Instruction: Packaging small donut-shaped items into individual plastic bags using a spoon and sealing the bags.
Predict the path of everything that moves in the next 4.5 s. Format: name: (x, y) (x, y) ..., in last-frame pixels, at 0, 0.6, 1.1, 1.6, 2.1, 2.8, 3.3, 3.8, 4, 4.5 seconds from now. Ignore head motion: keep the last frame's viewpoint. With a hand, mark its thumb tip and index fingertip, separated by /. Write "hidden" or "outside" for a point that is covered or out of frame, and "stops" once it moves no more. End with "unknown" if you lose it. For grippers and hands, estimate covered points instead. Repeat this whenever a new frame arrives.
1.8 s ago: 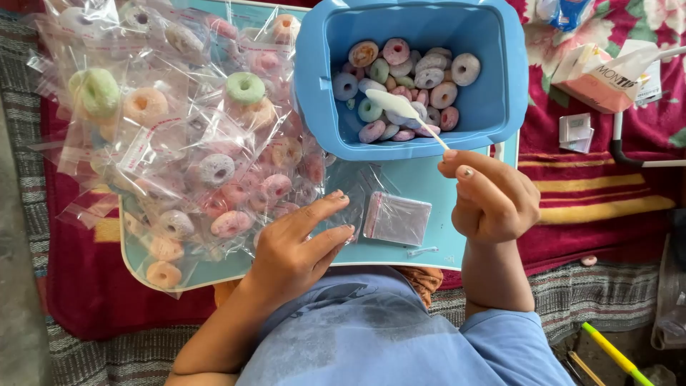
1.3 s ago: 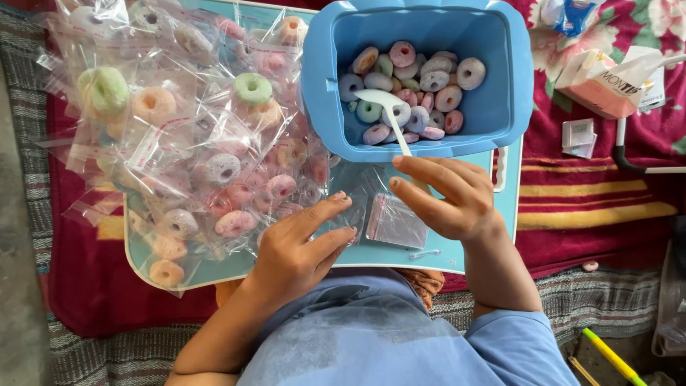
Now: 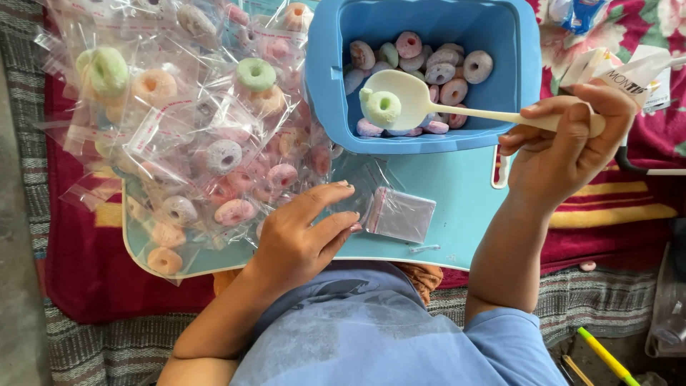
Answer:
white plastic spoon: (472, 112) (480, 124) (450, 175) (445, 213) (431, 142) stops
green mini donut: (383, 107) (392, 119) (348, 184) (352, 189) (343, 204) (206, 51) hidden hidden hidden hidden
small clear plastic bag: (352, 204) (350, 200) (354, 200) (358, 203) (347, 203) (207, 56) hidden hidden hidden hidden
small clear plastic bag: hidden hidden hidden hidden hidden hidden hidden (361, 178) (363, 180) (353, 216)
left hand: (355, 220)/(352, 217) (354, 216)/(349, 215) (361, 217)/(355, 211) (361, 218)/(354, 216) (349, 231)/(344, 230) (192, 71)/(184, 57) (323, 249)/(323, 224) (372, 237)/(370, 193) (369, 230)/(367, 192) (366, 228)/(359, 195)
right hand: (588, 107)/(580, 98) (595, 133)/(590, 118) (600, 224)/(598, 201) (591, 273)/(593, 255) (526, 277)/(526, 195) (561, 266)/(566, 215) (558, 258)/(577, 223) (559, 250)/(582, 236) (554, 252)/(575, 238) (454, 319)/(456, 295)

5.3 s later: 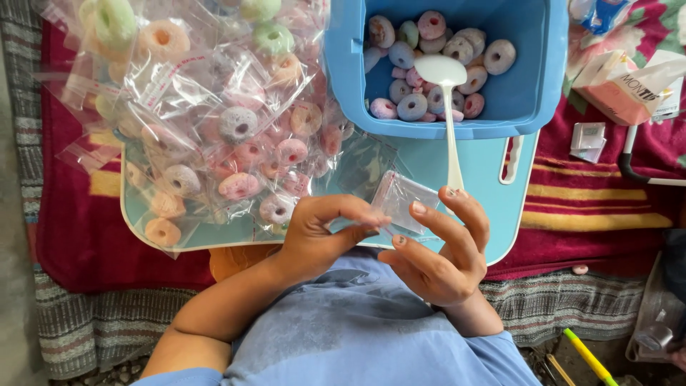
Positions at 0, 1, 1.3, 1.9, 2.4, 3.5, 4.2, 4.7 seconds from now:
white plastic spoon: (449, 123) (449, 123) (449, 123) (449, 123) (449, 123) (449, 123) (537, 97) (541, 108)
small clear plastic bag: (388, 227) (384, 232) (384, 234) (385, 253) (389, 239) (366, 207) (373, 198) (368, 196)
left hand: (384, 231)/(380, 224) (380, 237)/(381, 230) (377, 233)/(382, 234) (385, 254)/(385, 256) (383, 249)/(375, 250) (352, 217)/(350, 216) (357, 210)/(358, 211) (357, 211)/(359, 208)
right hand: (380, 254)/(392, 240) (390, 236)/(389, 246) (375, 244)/(387, 234) (391, 245)/(393, 260) (392, 245)/(398, 255) (471, 169)/(474, 153) (542, 136)/(530, 126) (586, 149)/(574, 145)

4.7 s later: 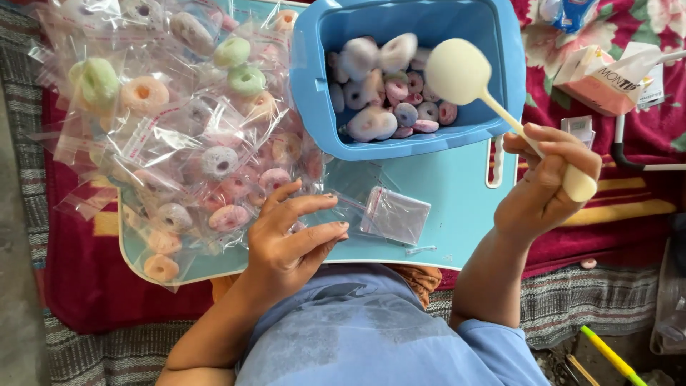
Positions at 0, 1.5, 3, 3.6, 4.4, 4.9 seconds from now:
white plastic spoon: (504, 114) (498, 113) (464, 156) (431, 217) (395, 103) (395, 103)
pale lavender mini donut: hidden (410, 117) (369, 140) (346, 211) hidden hidden
small clear plastic bag: (352, 212) (354, 219) (348, 201) (350, 212) (376, 253) (366, 294)
left hand: (343, 228)/(343, 225) (351, 236)/(351, 233) (343, 216)/(339, 216) (345, 213)/(342, 210) (372, 281)/(373, 282) (362, 257)/(368, 224)
right hand: (557, 147)/(546, 144) (568, 94)/(559, 86) (548, 156)/(553, 133) (505, 267)/(514, 244) (362, 270)/(381, 232) (363, 292)/(404, 261)

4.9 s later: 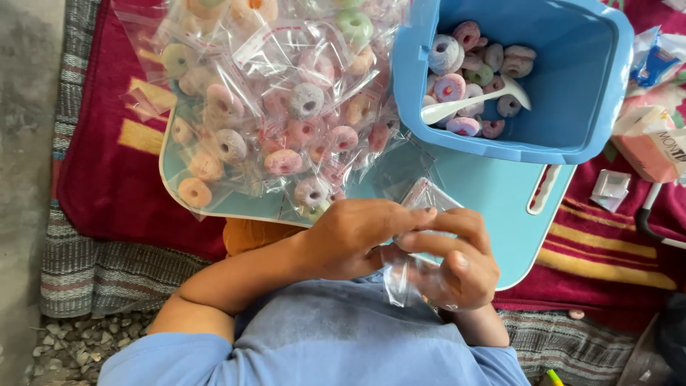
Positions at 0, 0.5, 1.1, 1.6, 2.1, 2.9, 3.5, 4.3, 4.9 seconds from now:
pale lavender mini donut: hidden (306, 91) hidden hidden hidden hidden hidden (282, 6) (282, 6)
small clear plastic bag: (407, 277) (291, 91) hidden hidden hidden hidden hidden (279, 8) (279, 8)
small clear plastic bag: hidden (400, 171) (400, 171) (400, 171) (451, 206) (415, 205) (421, 235) (420, 218) (413, 216)
left hand: (411, 240)/(433, 209) (303, 75)/(279, 62) (247, 151)/(250, 126) (394, 238)/(406, 184) (408, 243)/(422, 210) (410, 210)/(409, 210) (399, 235)/(418, 222) (410, 225)/(412, 220) (411, 218)/(407, 218)
right hand: (396, 274)/(463, 255) (481, 261)/(559, 241) (506, 253)/(590, 244) (511, 250)/(587, 247) (469, 223)/(513, 179) (415, 223)/(419, 211) (425, 242)/(419, 244) (413, 236)/(413, 226) (409, 230)/(411, 222)

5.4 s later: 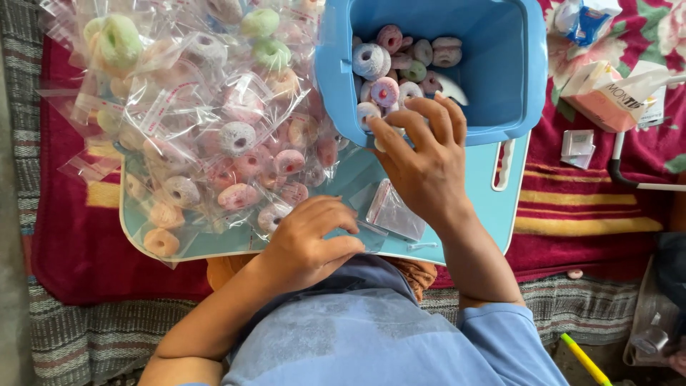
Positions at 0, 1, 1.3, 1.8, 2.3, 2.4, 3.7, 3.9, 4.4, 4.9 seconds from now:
white plastic spoon: (434, 94) (524, 89) (498, 102) (507, 113) (510, 114) (502, 115) (466, 160) (470, 161) (509, 123) (512, 129)
small lavender mini donut: (448, 96) (448, 96) (429, 117) (437, 113) (434, 109) (429, 109) (376, 196) (371, 197) (259, 143) hidden
pink mini donut: (431, 83) (431, 83) (433, 93) (445, 82) (444, 77) (439, 77) (377, 158) (385, 153) (441, 86) (447, 91)
small clear plastic bag: (362, 234) (376, 233) (375, 232) (373, 230) (372, 212) (372, 208) (380, 198) (377, 200) (253, 147) hidden
left hand: (364, 237)/(358, 244) (366, 244)/(365, 248) (365, 242)/(363, 247) (369, 239)/(365, 245) (370, 227)/(360, 229) (366, 217)/(360, 220) (382, 220)/(379, 221) (376, 212)/(374, 208) (244, 172)/(241, 167) (282, 199)/(244, 145)
right hand: (367, 137)/(375, 120) (594, 57)/(570, 49) (578, 78)/(563, 78) (613, 101)/(601, 97) (616, 116)/(602, 110) (609, 118)/(594, 113) (580, 174)/(572, 165) (589, 177)/(578, 164) (610, 181)/(604, 167) (608, 185)/(597, 172)

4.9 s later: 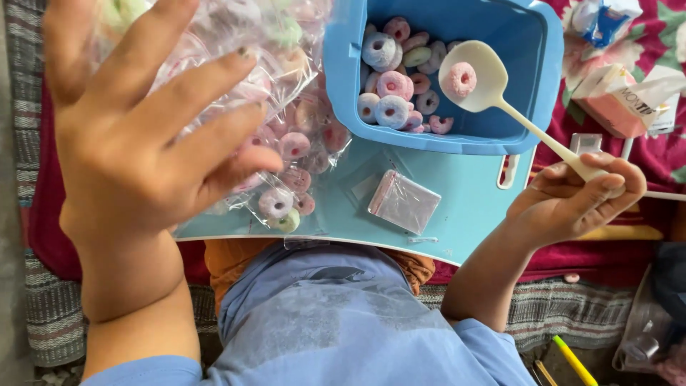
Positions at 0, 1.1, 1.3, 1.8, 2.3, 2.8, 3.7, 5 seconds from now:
white plastic spoon: (525, 122) (503, 129) stops
pink mini donut: (461, 79) (447, 83) stops
small clear plastic bag: (370, 184) (386, 184) (381, 181) (353, 189) (392, 204) (391, 204) (384, 212) (373, 216)
left hand: (290, 178)/(251, 121) (373, 230)/(375, 179) (360, 223)/(380, 187) (351, 193)/(371, 210) (376, 213)/(378, 220) (374, 202)/(374, 205) (378, 209)/(376, 214) (368, 210)/(372, 208)
right hand: (619, 184)/(609, 170) (590, 217)/(593, 195) (513, 252)/(534, 226) (378, 215)/(370, 217) (388, 234)/(423, 173) (393, 227)/(397, 209) (387, 220)/(381, 219) (560, 175)/(628, 166)

